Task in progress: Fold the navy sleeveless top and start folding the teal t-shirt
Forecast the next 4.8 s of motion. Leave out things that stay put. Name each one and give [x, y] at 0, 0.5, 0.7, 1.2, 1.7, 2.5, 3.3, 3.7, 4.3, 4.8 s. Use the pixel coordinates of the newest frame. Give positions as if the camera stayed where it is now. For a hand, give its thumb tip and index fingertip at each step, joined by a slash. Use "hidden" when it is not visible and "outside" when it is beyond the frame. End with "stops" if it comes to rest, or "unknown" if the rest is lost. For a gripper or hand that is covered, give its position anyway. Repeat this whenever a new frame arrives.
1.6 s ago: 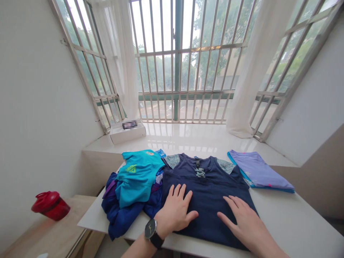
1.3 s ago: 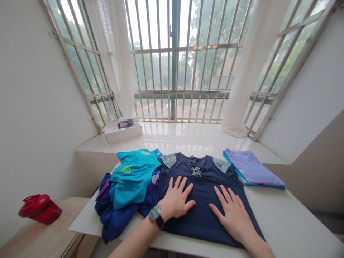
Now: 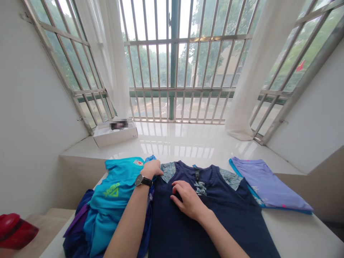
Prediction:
navy sleeveless top: [207, 214] [206, 214] [206, 216] [206, 216] [207, 216] [210, 224] [208, 225] [213, 232] [211, 233] [212, 237]
left hand: [161, 174]/[159, 169] [165, 170]/[165, 165] [162, 172]/[164, 163] [170, 167]/[173, 171] [169, 176]/[180, 171] [174, 175]/[174, 170] [172, 168]/[170, 168] [190, 178]/[189, 171] unknown
right hand: [173, 197]/[172, 193] [171, 201]/[169, 198] [177, 205]/[171, 204] [177, 206]/[169, 206] [176, 206]/[172, 208] [176, 199]/[168, 198] [172, 194]/[169, 190] [208, 190]/[205, 188] [262, 217]/[260, 213] [254, 212]/[263, 219]

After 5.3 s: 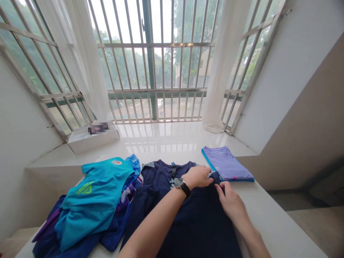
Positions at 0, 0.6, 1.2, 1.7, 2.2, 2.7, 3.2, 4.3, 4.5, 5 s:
navy sleeveless top: [184, 211] [181, 207] [182, 207] [182, 205] [181, 205] [180, 207] [180, 207] [180, 211] [180, 213] [180, 217]
left hand: [213, 180]/[211, 175] [214, 204]/[208, 193] unknown
right hand: [217, 185]/[220, 189] [217, 187]/[219, 181] [215, 191]/[214, 180] [206, 194]/[207, 183] [206, 197]/[205, 196] [206, 198]/[206, 195] [206, 197]/[205, 197] [208, 195]/[204, 192] [208, 196]/[204, 192] [210, 194]/[206, 190]

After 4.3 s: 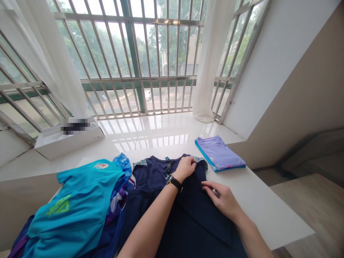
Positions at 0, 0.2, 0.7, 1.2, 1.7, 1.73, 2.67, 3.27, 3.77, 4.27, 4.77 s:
navy sleeveless top: [177, 208] [178, 210] [177, 212] [174, 212] [177, 212] [177, 213] [180, 214] [178, 214] [184, 239] [190, 240] [187, 200]
left hand: [195, 163]/[196, 163] [194, 162]/[195, 160] [197, 166]/[195, 164] [195, 165]/[195, 163] [193, 160]/[194, 155] [192, 158]/[194, 152] [131, 194]/[130, 190] outside/[150, 235] outside outside [147, 178]/[145, 181]
right hand: [205, 188]/[201, 185] [205, 189]/[200, 185] [207, 187]/[203, 183] [202, 191]/[201, 188] [204, 190]/[201, 188] [207, 192]/[203, 189] [221, 185]/[216, 182] [214, 230]/[206, 206] unknown

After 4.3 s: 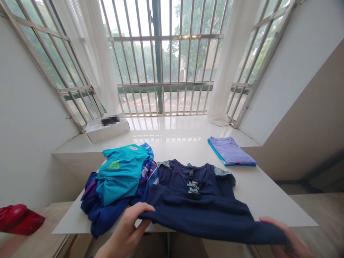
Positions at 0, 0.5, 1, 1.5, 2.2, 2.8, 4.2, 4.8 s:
navy sleeveless top: [200, 202] [198, 184] [200, 182] [195, 181] [202, 184] [194, 175] [192, 190] [191, 184]
left hand: [150, 214]/[154, 214] [166, 161]/[165, 164] [158, 159]/[159, 159] [158, 184]/[158, 182] [173, 174]/[169, 162] [169, 165]/[166, 156] [151, 204]/[151, 204] [149, 206]/[156, 193]
right hand: [266, 231]/[259, 219] [227, 173]/[231, 182] [229, 176]/[231, 176] [198, 168]/[198, 167] [219, 170]/[221, 169] [209, 162]/[209, 164] [223, 209]/[220, 204] [155, 174]/[149, 165]

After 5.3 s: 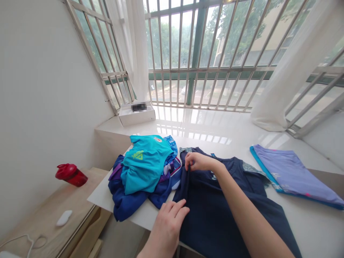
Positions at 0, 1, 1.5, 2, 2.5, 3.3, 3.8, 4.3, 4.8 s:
navy sleeveless top: [228, 204] [228, 209] [227, 209] [226, 210] [227, 210] [226, 212] [232, 217] [216, 204] [222, 204]
left hand: [170, 220]/[189, 211] [180, 213]/[183, 206] [174, 209]/[174, 208] [174, 221]/[173, 207] [174, 216]/[178, 217] [168, 218]/[174, 214] [222, 194]/[223, 190] [281, 205]/[269, 199] [286, 206]/[281, 202]
right hand: [190, 171]/[186, 172] [188, 177]/[185, 175] [180, 172]/[184, 170] [189, 172]/[185, 168] [190, 171]/[189, 170] [181, 170]/[182, 166] [281, 196]/[278, 198] outside outside

